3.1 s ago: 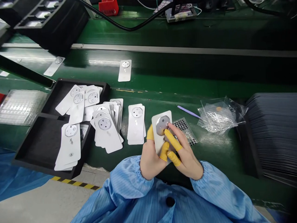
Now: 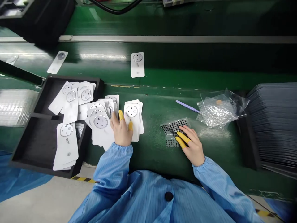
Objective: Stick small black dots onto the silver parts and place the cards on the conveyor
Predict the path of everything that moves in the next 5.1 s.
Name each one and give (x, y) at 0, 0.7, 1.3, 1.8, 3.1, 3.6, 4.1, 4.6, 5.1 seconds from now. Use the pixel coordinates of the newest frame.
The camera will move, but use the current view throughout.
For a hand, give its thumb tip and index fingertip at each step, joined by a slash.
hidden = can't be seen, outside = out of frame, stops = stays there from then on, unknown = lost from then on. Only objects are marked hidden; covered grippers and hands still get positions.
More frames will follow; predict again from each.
clear sheet of black dots: (175, 132) (168, 130) (171, 134) (171, 134) (171, 134) (171, 134) (173, 131) (174, 130) (174, 129)
white card with silver disc: (138, 64) (138, 64) (138, 64) (141, 64) (184, 133) (184, 132) (177, 138) (146, 134) (168, 144)
left hand: (131, 122)/(124, 113) (173, 139)/(175, 137) (154, 86)/(143, 77) (139, 69)/(135, 68) (180, 155)/(180, 138) (181, 158)/(194, 138) (179, 150)/(176, 131) (149, 133)/(145, 116) (176, 138)/(175, 135)
right hand: (179, 138)/(177, 132) (177, 143)/(173, 138) (177, 138)/(175, 134) (182, 135)/(182, 133) (189, 141)/(188, 131) (185, 149)/(188, 130) (183, 137)/(193, 118) (178, 138)/(176, 133) (182, 140)/(179, 136)

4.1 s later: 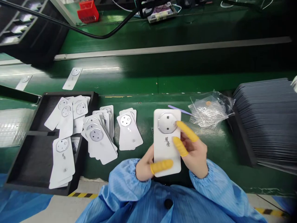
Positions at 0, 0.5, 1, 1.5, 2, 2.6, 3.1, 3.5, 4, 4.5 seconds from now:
clear sheet of black dots: (165, 136) (168, 134) (167, 133) (168, 133) (169, 138) (172, 131) stops
white card with silver disc: (167, 142) (140, 141) (162, 149) (162, 149) (143, 147) (161, 148) (160, 144) (160, 144) (161, 145) (162, 146)
left hand: (170, 155)/(168, 135) (144, 140)/(139, 123) (170, 142)/(169, 139) (168, 141)/(171, 140) (148, 146)/(144, 131) (165, 156)/(163, 148) (163, 158)/(164, 142) (165, 159)/(159, 133) (169, 161)/(161, 134) (168, 161)/(163, 136)
right hand: (175, 141)/(182, 122) (174, 142)/(170, 137) (176, 144)/(172, 140) (173, 143)/(170, 139) (176, 136)/(173, 134) (167, 156)/(159, 148) (162, 158)/(160, 139) (163, 164)/(160, 145) (164, 165)/(162, 145) (169, 165)/(162, 151)

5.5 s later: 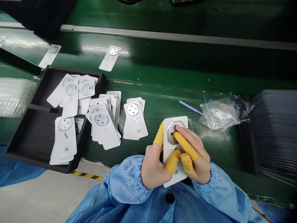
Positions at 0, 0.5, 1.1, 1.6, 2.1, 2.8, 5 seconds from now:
white card with silver disc: (175, 151) (175, 154) (174, 152) (143, 127) (137, 120) hidden hidden
large stack of white cards: (104, 120) (104, 120) (104, 120) (104, 120) (104, 120) (103, 120) (158, 140)
left hand: (182, 158)/(173, 131) (171, 145)/(176, 133) (172, 139)/(172, 138) (139, 115)/(136, 111) unknown
right hand: (182, 154)/(179, 136) (182, 150)/(196, 135) (179, 151)/(192, 136) (147, 123)/(146, 110) (137, 121)/(141, 107) unknown

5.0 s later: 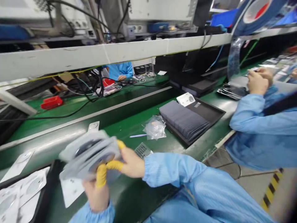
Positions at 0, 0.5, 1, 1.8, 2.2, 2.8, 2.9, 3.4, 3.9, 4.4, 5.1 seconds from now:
clear sheet of black dots: (143, 151) (143, 151) (143, 151) (143, 151) (143, 151) (143, 151) (143, 151) (143, 151) (143, 151) (143, 151) (137, 156)
white card with silver disc: (93, 128) (93, 128) (93, 128) (93, 128) (93, 128) (93, 128) (93, 128) (93, 128) (93, 128) (111, 122) (127, 173)
large stack of white cards: (90, 158) (202, 90) (191, 102) hidden hidden hidden hidden hidden hidden (146, 109) (146, 109)
white card with silver disc: (72, 191) (72, 191) (72, 191) (72, 191) (72, 191) (95, 193) (98, 196) (113, 216) (73, 182) (79, 182) (79, 182)
right hand: (103, 171)/(106, 146) (199, 88)/(195, 89) (190, 104)/(188, 107) unknown

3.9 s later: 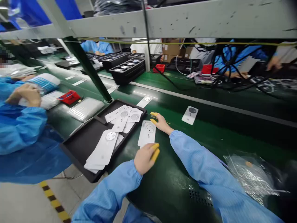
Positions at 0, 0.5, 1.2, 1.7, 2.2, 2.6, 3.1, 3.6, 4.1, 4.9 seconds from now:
clear sheet of black dots: (200, 197) (200, 197) (200, 174) (193, 178) (196, 180) (191, 177) (201, 170) stops
white card with silver disc: (190, 115) (192, 114) (182, 175) (182, 175) (182, 175) (169, 169) (188, 181) (184, 174) (189, 180) (187, 178)
left hand: (158, 151)/(158, 145) (195, 117)/(191, 111) (188, 162)/(185, 161) (188, 185)/(185, 178) (182, 183)/(183, 177) (169, 175)/(158, 152) (185, 198)/(183, 174) (184, 195)/(183, 171) (191, 199)/(186, 173) (189, 185)/(183, 166)
right hand: (151, 118)/(151, 114) (209, 171)/(210, 160) (213, 174)/(210, 166) (191, 182)/(186, 174) (187, 180)/(184, 175) (191, 178)/(190, 174) (195, 192)/(198, 181) (191, 193)/(190, 174) (192, 197)/(196, 177) (198, 187)/(209, 170)

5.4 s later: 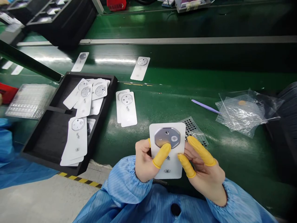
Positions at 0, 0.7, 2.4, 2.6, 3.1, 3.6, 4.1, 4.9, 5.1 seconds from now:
clear sheet of black dots: (194, 131) (183, 133) (172, 123) stops
white card with silver disc: (168, 151) (146, 142) (149, 148) (170, 150) (176, 158) (176, 155) (172, 154) (183, 160) (180, 159)
left hand: (171, 146)/(169, 154) (147, 131)/(142, 122) (150, 140)/(130, 119) (172, 147)/(170, 135) (181, 163)/(183, 143) (179, 161)/(183, 154) (178, 160)/(178, 150) (184, 153)/(188, 147) (179, 147)/(182, 152)
right hand: (182, 158)/(190, 142) (186, 143)/(180, 137) (181, 142)/(177, 137) (182, 142)/(180, 133) (188, 152)/(178, 140) (187, 155)/(176, 143) (184, 158)/(170, 149) (195, 145)/(204, 125) (192, 148)/(201, 131)

